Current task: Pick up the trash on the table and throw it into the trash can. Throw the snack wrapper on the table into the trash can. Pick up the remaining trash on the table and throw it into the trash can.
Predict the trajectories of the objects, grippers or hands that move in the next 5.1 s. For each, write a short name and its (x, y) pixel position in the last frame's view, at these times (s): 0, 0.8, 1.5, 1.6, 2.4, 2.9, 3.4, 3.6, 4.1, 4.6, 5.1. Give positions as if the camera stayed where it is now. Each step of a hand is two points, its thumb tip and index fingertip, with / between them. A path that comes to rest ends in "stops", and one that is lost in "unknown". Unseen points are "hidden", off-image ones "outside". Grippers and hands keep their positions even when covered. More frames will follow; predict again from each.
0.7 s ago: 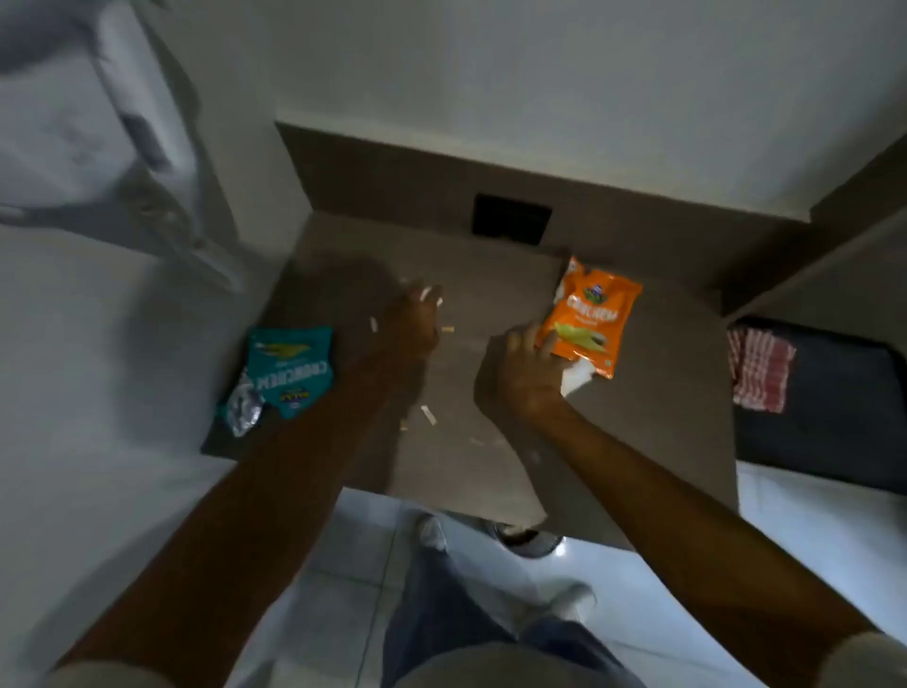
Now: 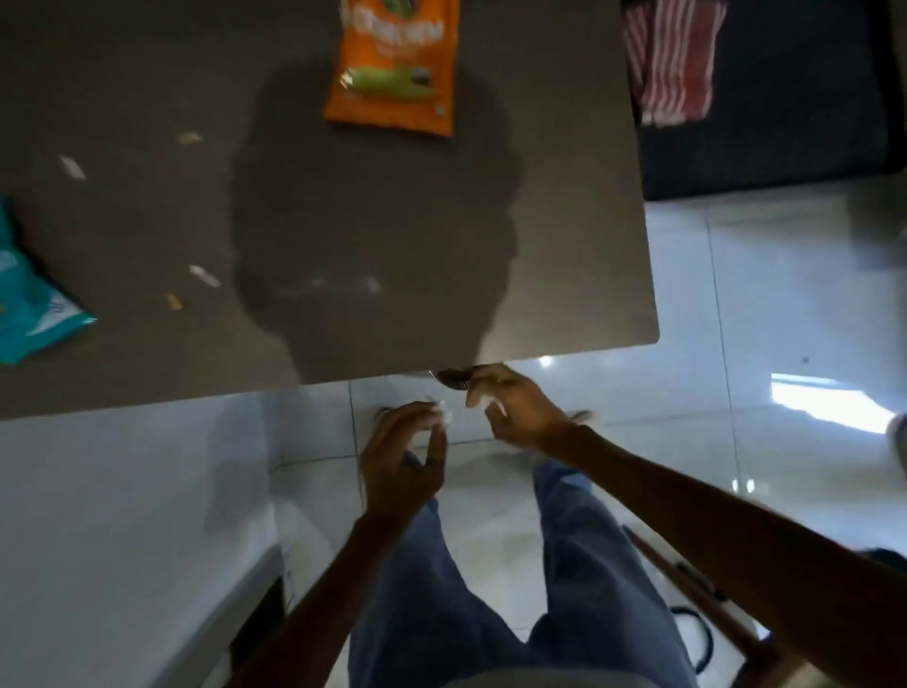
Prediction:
orange snack wrapper: (395, 57) (395, 57) (329, 99) (352, 328) (465, 350) stops
teal snack wrapper: (28, 301) (28, 301) outside (166, 419) (459, 367) (441, 364) stops
left hand: (444, 422)/(440, 412) (352, 431)/(363, 425) outside (108, 490)/(107, 473) (462, 327)/(458, 341) (340, 428)/(300, 387) (153, 301)/(164, 301) (123, 273)/(133, 268) (63, 162)/(64, 156) (421, 472)/(426, 456) (461, 362)/(462, 353)
right hand: (494, 408)/(472, 402) (420, 428)/(394, 423) (366, 235)/(334, 196) (372, 392)/(337, 391) (461, 335)/(456, 339) (430, 420)/(415, 374) (211, 261)/(209, 264) (176, 176)/(161, 156) (203, 169)/(206, 162) (461, 463)/(446, 452) (482, 360)/(481, 362)

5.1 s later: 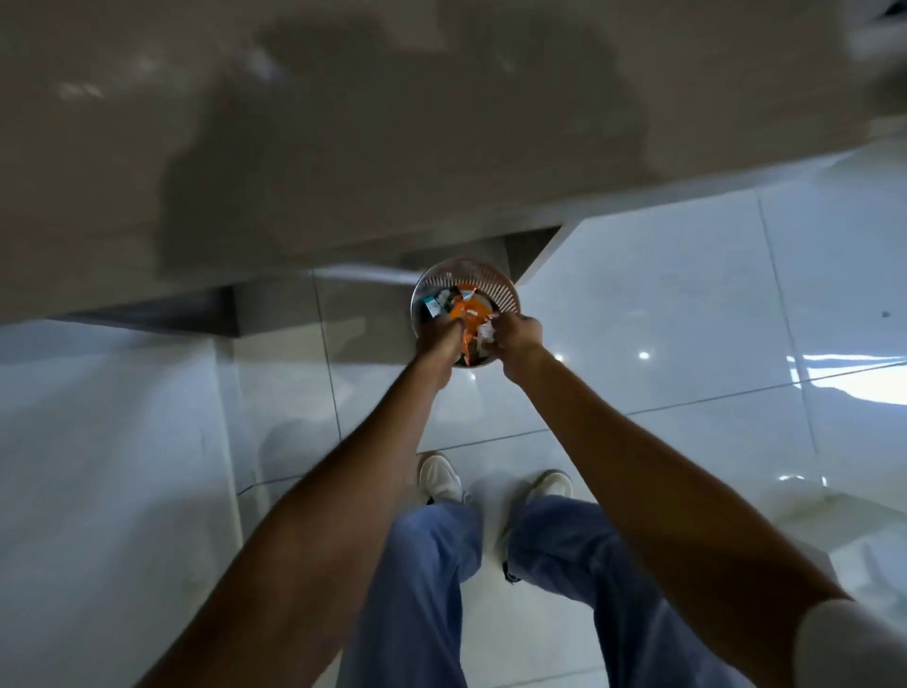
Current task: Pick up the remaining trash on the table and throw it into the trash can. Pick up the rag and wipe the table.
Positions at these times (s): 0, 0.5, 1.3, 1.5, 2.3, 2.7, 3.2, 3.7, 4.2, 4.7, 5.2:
red and white checked rag: outside outside outside outside (670, 23) (670, 23) (371, 26) outside outside (76, 288) outside
round metal trash can: (465, 312) (465, 312) (465, 312) (465, 312) (458, 318) (365, 370) (238, 368) (176, 400) (117, 414) (221, 457) (458, 392)
left hand: (464, 321)/(463, 312) outside outside outside (437, 329)/(441, 326) (352, 428)/(335, 380) (242, 415)/(234, 380) (162, 439)/(154, 407) (151, 511)/(115, 433) (252, 565)/(214, 467) (448, 517)/(413, 406)
right hand: (492, 316)/(491, 322) outside outside outside (487, 331)/(506, 314) (426, 246)/(362, 110) outside outside outside (15, 331)/outside (724, 96)/(717, 14)

